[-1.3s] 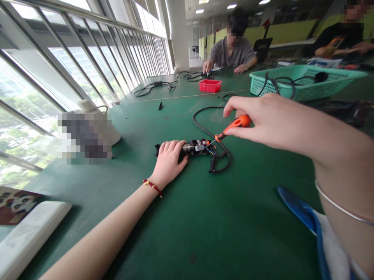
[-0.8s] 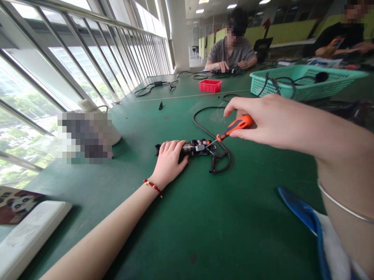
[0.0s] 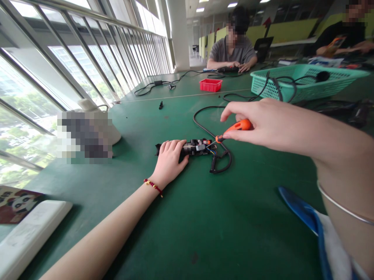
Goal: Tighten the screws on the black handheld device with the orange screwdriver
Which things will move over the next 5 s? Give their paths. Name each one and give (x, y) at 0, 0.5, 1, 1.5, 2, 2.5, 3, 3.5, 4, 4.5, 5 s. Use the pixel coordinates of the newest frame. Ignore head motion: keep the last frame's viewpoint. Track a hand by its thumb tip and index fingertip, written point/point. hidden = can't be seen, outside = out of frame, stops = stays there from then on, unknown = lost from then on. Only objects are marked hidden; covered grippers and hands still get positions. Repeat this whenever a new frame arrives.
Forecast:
orange and black screwdriver: (228, 135) (227, 131) (228, 131) (228, 131) (229, 130) (226, 129) (229, 130) (224, 131) (220, 142) (179, 209) (214, 208)
black corded handheld device: (186, 149) (186, 148) (186, 148) (186, 148) (187, 148) (186, 148) (186, 148) (186, 148) (187, 148) (186, 150) (165, 152)
left hand: (187, 155)/(188, 143) (187, 156)/(187, 143) (187, 155)/(188, 143) (187, 155)/(188, 143) (187, 155)/(187, 143) (187, 155)/(187, 143) (187, 155)/(187, 143) (187, 155)/(187, 143) (187, 155)/(188, 143) (188, 154)/(183, 141) (173, 155)/(162, 158)
right hand: (227, 134)/(226, 126) (226, 131)/(237, 130) (230, 130)/(235, 129) (230, 131)/(232, 128) (235, 130)/(236, 127) (236, 129)/(227, 126) (232, 125)/(234, 129) (227, 124)/(228, 130) (220, 141)/(222, 143) (180, 210)/(183, 204) (198, 227)/(206, 228)

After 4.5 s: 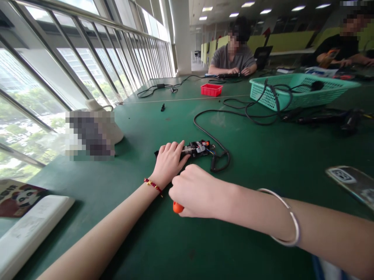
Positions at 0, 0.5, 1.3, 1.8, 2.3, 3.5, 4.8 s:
orange and black screwdriver: (179, 205) (212, 206) (249, 190) (245, 179) (232, 178) (243, 128) (238, 133)
black corded handheld device: (186, 151) (166, 152) (121, 141) (123, 142) (120, 129) (192, 140) (192, 140)
left hand: (188, 155)/(184, 143) (174, 155)/(163, 158) (127, 142)/(119, 136) (125, 144)/(119, 139) (128, 126)/(121, 120) (174, 130)/(177, 128) unknown
right hand: (180, 207)/(182, 201) (196, 224)/(204, 225) (230, 194)/(254, 216) (245, 180)/(262, 196) (226, 157)/(245, 179) (226, 136)/(236, 133) (221, 140)/(229, 142)

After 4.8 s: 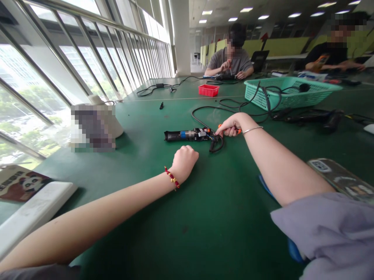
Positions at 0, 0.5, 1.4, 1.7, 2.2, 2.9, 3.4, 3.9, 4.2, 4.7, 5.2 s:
orange and black screwdriver: (230, 129) (226, 132) (218, 144) (218, 144) (218, 145) (218, 145) (218, 145) (218, 145) (218, 145) (218, 145) (226, 130)
right hand: (215, 136)/(222, 138) (214, 132)/(213, 127) (206, 145)/(200, 138) (205, 146)/(200, 139) (206, 145)/(200, 139) (206, 146)/(200, 139) (206, 146)/(200, 138) (206, 146)/(199, 137) (206, 146)/(199, 138) (207, 146)/(200, 137) (222, 123)/(222, 123)

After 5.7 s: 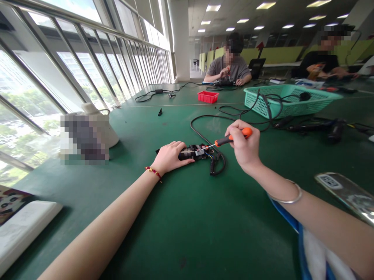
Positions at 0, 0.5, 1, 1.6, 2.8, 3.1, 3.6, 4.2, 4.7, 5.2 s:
orange and black screwdriver: (227, 139) (224, 139) (211, 134) (215, 138) (216, 138) (210, 132) (212, 138) (216, 139) (213, 136) (216, 143)
left hand: (194, 160)/(185, 152) (194, 160)/(185, 152) (195, 161)/(186, 152) (195, 161)/(188, 147) (194, 160)/(190, 147) (194, 161)/(190, 147) (195, 161)/(188, 149) stops
right hand: (231, 129)/(230, 139) (223, 132)/(226, 132) (203, 117)/(217, 130) (214, 128)/(236, 132) (211, 130)/(223, 136) (213, 135)/(216, 131) (212, 139)/(214, 139) (221, 139)/(211, 130) (213, 131)/(204, 122) (208, 130)/(217, 143)

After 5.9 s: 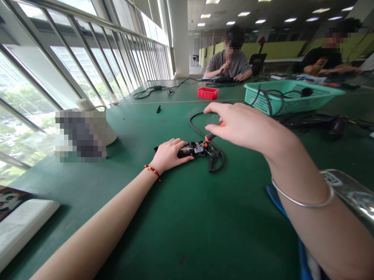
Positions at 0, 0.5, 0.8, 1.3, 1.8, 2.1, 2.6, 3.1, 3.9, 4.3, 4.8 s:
orange and black screwdriver: (212, 135) (213, 133) (213, 137) (213, 138) (213, 137) (215, 129) (213, 131) (211, 131) (210, 133) (205, 126) (219, 175)
right hand: (209, 127)/(208, 120) (211, 129)/(208, 124) (210, 122)/(214, 121) (209, 127)/(214, 130) (211, 122)/(215, 124) (215, 129)/(209, 111) (212, 132)/(206, 120) (209, 133)/(204, 121) (204, 136)/(207, 135) (196, 128)/(205, 134) (219, 184)/(213, 178)

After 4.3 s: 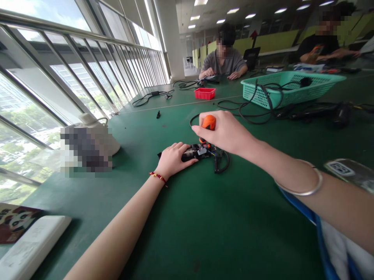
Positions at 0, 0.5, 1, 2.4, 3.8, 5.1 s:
orange and black screwdriver: (206, 129) (226, 177) (239, 166) (226, 135) (227, 139) (226, 134)
left hand: (197, 160)/(190, 150) (198, 161)/(190, 151) (197, 160)/(189, 152) (198, 161)/(189, 152) (198, 160)/(189, 152) (201, 153)/(191, 152)
right hand: (198, 132)/(207, 137) (226, 186)/(220, 180) (238, 171)/(236, 168) (232, 141)/(225, 140) (225, 130)/(227, 136) (231, 134)/(223, 128)

